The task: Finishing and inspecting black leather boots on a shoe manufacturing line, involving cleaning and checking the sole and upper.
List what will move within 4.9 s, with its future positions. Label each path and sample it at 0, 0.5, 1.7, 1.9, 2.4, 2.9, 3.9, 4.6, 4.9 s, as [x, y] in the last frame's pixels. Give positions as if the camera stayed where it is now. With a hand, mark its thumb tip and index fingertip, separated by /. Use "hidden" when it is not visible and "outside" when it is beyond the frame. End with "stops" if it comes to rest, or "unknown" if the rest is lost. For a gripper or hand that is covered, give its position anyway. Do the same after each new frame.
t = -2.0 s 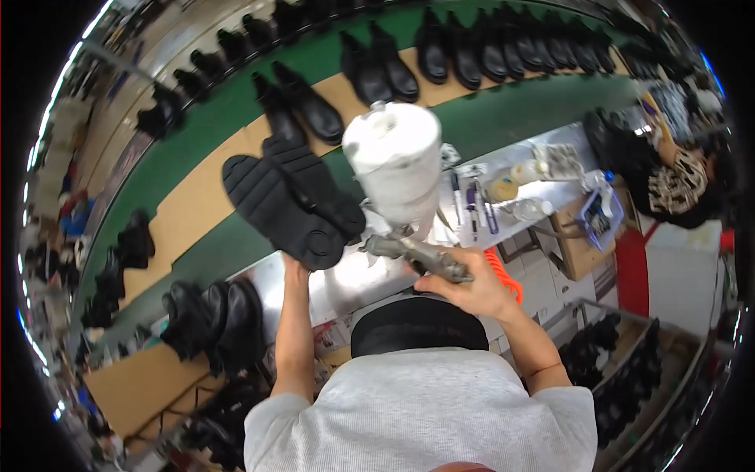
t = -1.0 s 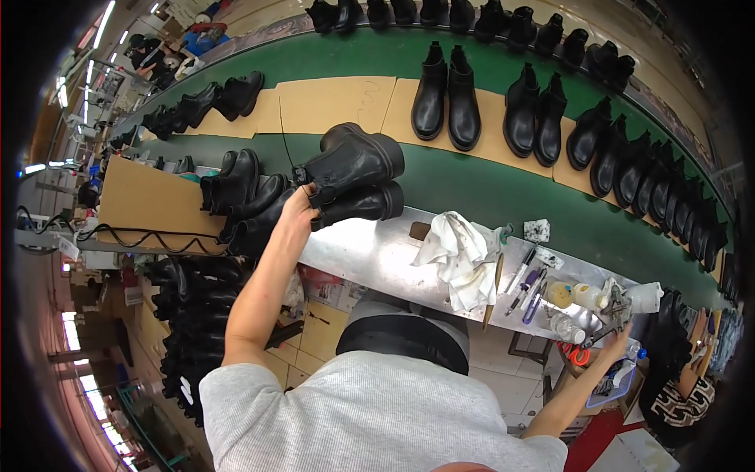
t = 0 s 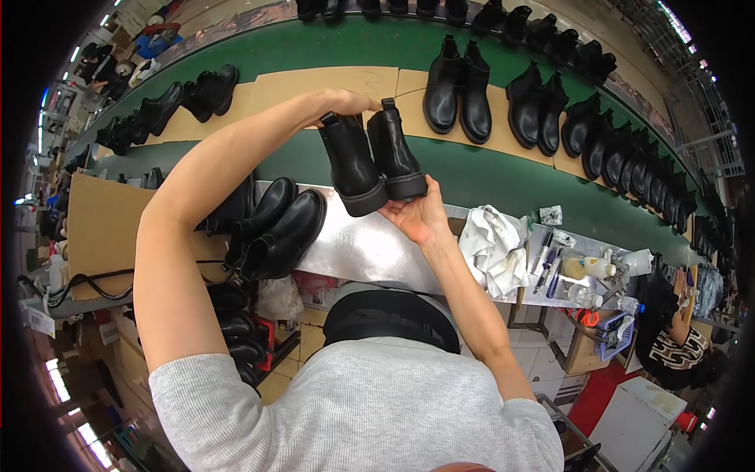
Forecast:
spray gun with white cup: [625, 269] [625, 269] [637, 272] [663, 285] [635, 243] [646, 241] [632, 262] [625, 247] [625, 247]
pair of black leather boots: [373, 159] [433, 156] [487, 148] [487, 149] [496, 152] [493, 154] [298, 79] [233, 83] [237, 67]
left hand: [381, 107]/[360, 131] [412, 133]/[405, 102] [513, 112]/[492, 113] [521, 111]/[500, 117] [535, 113]/[512, 114] [533, 119]/[507, 115] [286, 64]/[274, 54] [217, 81]/[213, 78] [219, 66]/[220, 63]
right hand: [425, 174]/[388, 172] [483, 182]/[445, 184] [614, 285]/[614, 287] [626, 302]/[624, 301] [571, 282]/[574, 261] [574, 277]/[578, 254] [588, 293]/[590, 297] [573, 286]/[575, 288] [634, 354]/[636, 356]

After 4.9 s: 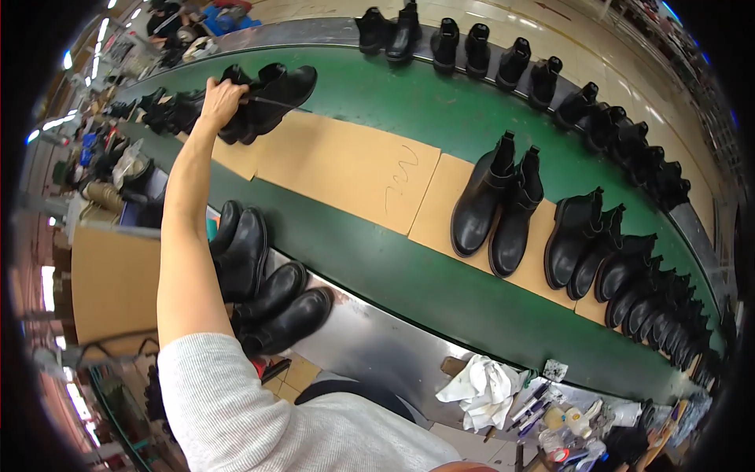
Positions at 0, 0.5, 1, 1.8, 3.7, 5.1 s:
pair of black leather boots: [265, 104] [276, 121] stops
black leather ankle boot: [517, 214] [517, 214] [400, 261] [372, 347] [385, 322] [382, 339]
black leather ankle boot: [483, 197] [483, 197] [393, 310] [411, 374] [442, 343] [433, 362]
left hand: [244, 99]/[246, 93] [255, 160]/[256, 130] [322, 248]/[322, 220] [331, 284]/[369, 309] [343, 300]/[375, 298] [368, 342]/[373, 322]
right hand: outside [491, 211]/[515, 170] [430, 322]/[431, 315] [425, 356]/[426, 336] [475, 336]/[485, 318] [464, 350]/[438, 332]

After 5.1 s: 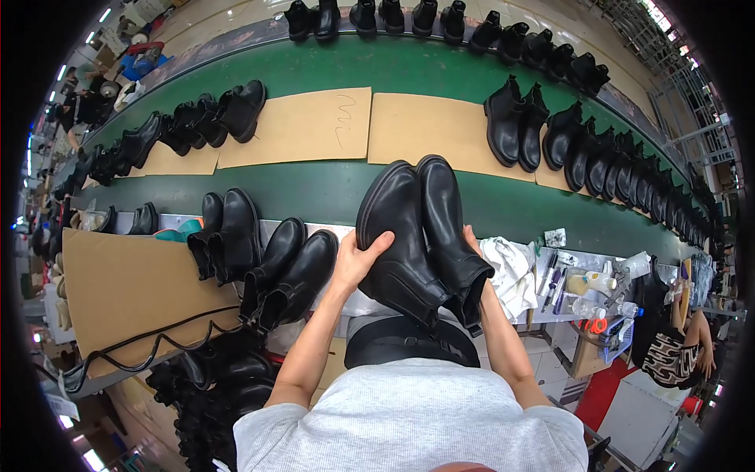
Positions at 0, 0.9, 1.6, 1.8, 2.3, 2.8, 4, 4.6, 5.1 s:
black leather ankle boot: [398, 242] [375, 270] [369, 275] [363, 275] [382, 241] [379, 251] [390, 242] [279, 118] [257, 112]
black leather ankle boot: [451, 236] [454, 273] [454, 275] [453, 275] [430, 269] [430, 269] [433, 236] [308, 111] [281, 109]
left hand: [389, 237]/[383, 230] [370, 233]/[386, 221] [398, 239]/[390, 236] [389, 234]/[388, 239] [400, 229]/[353, 193] [411, 252]/[381, 206] [422, 282]/[406, 272] [286, 130]/[275, 125] [384, 139]/[380, 128]
right hand: [471, 226]/[442, 225] [470, 242]/[451, 244] [439, 244]/[434, 244] [439, 238]/[435, 245] [425, 213]/[442, 171] [429, 210]/[435, 185] [456, 255]/[446, 251] [477, 222]/[476, 219] [500, 120]/[517, 99]

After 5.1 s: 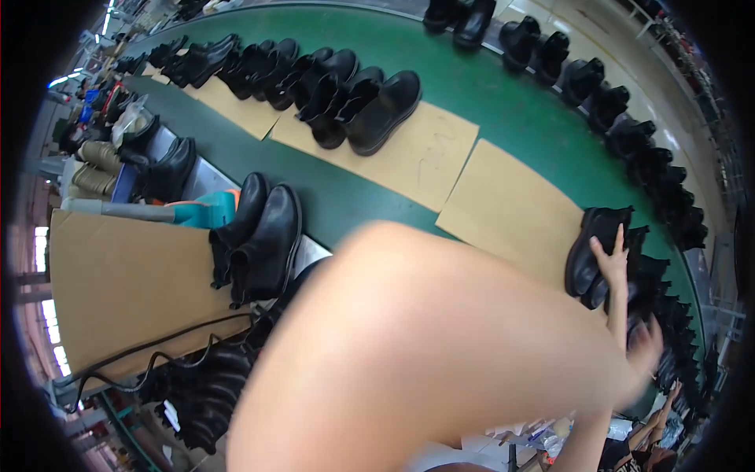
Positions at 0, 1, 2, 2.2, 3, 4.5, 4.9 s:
black leather ankle boot: [619, 265] [471, 326] [417, 342] [432, 325] [434, 354] [468, 311] [418, 341]
black leather ankle boot: [592, 250] [484, 353] [454, 364] [440, 367] [479, 352] [512, 316] [460, 355]
left hand: [481, 243]/[484, 224] [418, 283]/[409, 260] [398, 315]/[422, 328] [426, 342]/[450, 345] [417, 346]/[421, 311] [436, 313]/[435, 312] [401, 337]/[408, 322]
right hand: [594, 242]/[620, 225] [466, 370]/[471, 366] [503, 375]/[478, 358] [504, 374]/[480, 354] [506, 361]/[498, 333] [526, 337]/[502, 330] [483, 367]/[477, 346]

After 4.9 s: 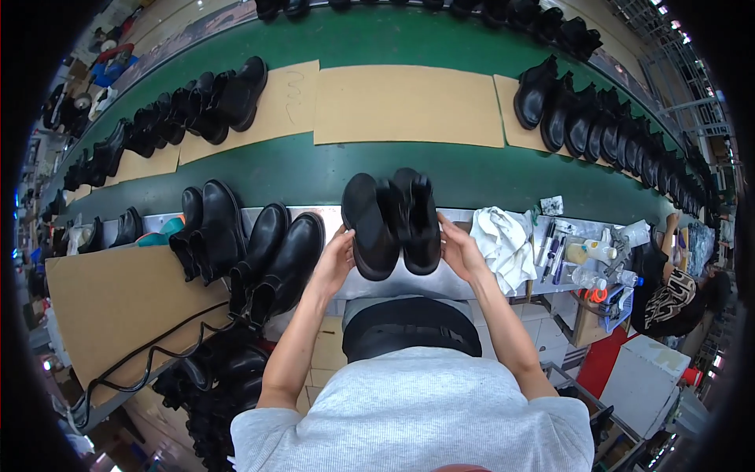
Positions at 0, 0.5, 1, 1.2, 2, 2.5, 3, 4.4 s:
black leather ankle boot: [370, 227] [367, 246] [360, 250] [369, 254] [362, 182] [357, 225] [255, 89] [255, 89]
black leather ankle boot: [418, 222] [410, 235] [453, 230] [459, 237] [417, 172] [443, 155] [422, 207] [281, 96]
left hand: [353, 230]/[359, 224] [372, 219]/[340, 194] [349, 204]/[380, 200] [339, 199]/[377, 200] [340, 189]/[357, 196] [345, 234]/[349, 230] [396, 263]/[367, 242] [263, 117]/[253, 107]
right hand: [446, 222]/[433, 213] [397, 213]/[423, 193] [429, 185]/[412, 177] [444, 187]/[409, 178] [448, 186]/[405, 196] [479, 173]/[428, 176] [460, 217]/[429, 220] [543, 240]/[546, 237]

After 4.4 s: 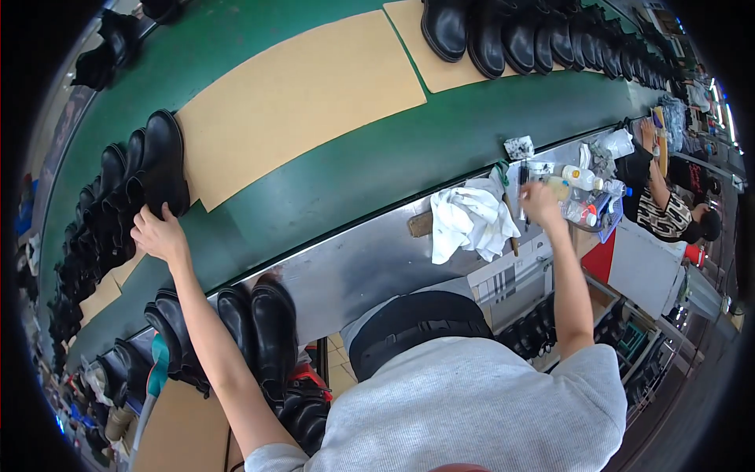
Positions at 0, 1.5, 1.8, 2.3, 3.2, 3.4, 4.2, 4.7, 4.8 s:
black leather ankle boot: [160, 169] outside [203, 463] [167, 419] [182, 435] outside [369, 343] [366, 321] [367, 326]
thin wooden-handled tool: [511, 224] hidden [309, 413] [318, 407] [319, 406] [323, 425] [411, 321] [400, 318] [401, 320]
left hand: [157, 206]/[143, 203] outside [201, 457]/[187, 457] [169, 423]/[156, 419] [170, 437]/[165, 437] outside [376, 352]/[350, 336] [326, 291]/[345, 272] [317, 288]/[353, 275]
right hand: [519, 191]/[522, 184] [327, 448]/[288, 442] [323, 410]/[306, 393] [327, 401]/[320, 380] [312, 398]/[315, 374] [318, 416]/[318, 397] [376, 312]/[384, 307] [370, 292]/[382, 306] [370, 300]/[387, 310]

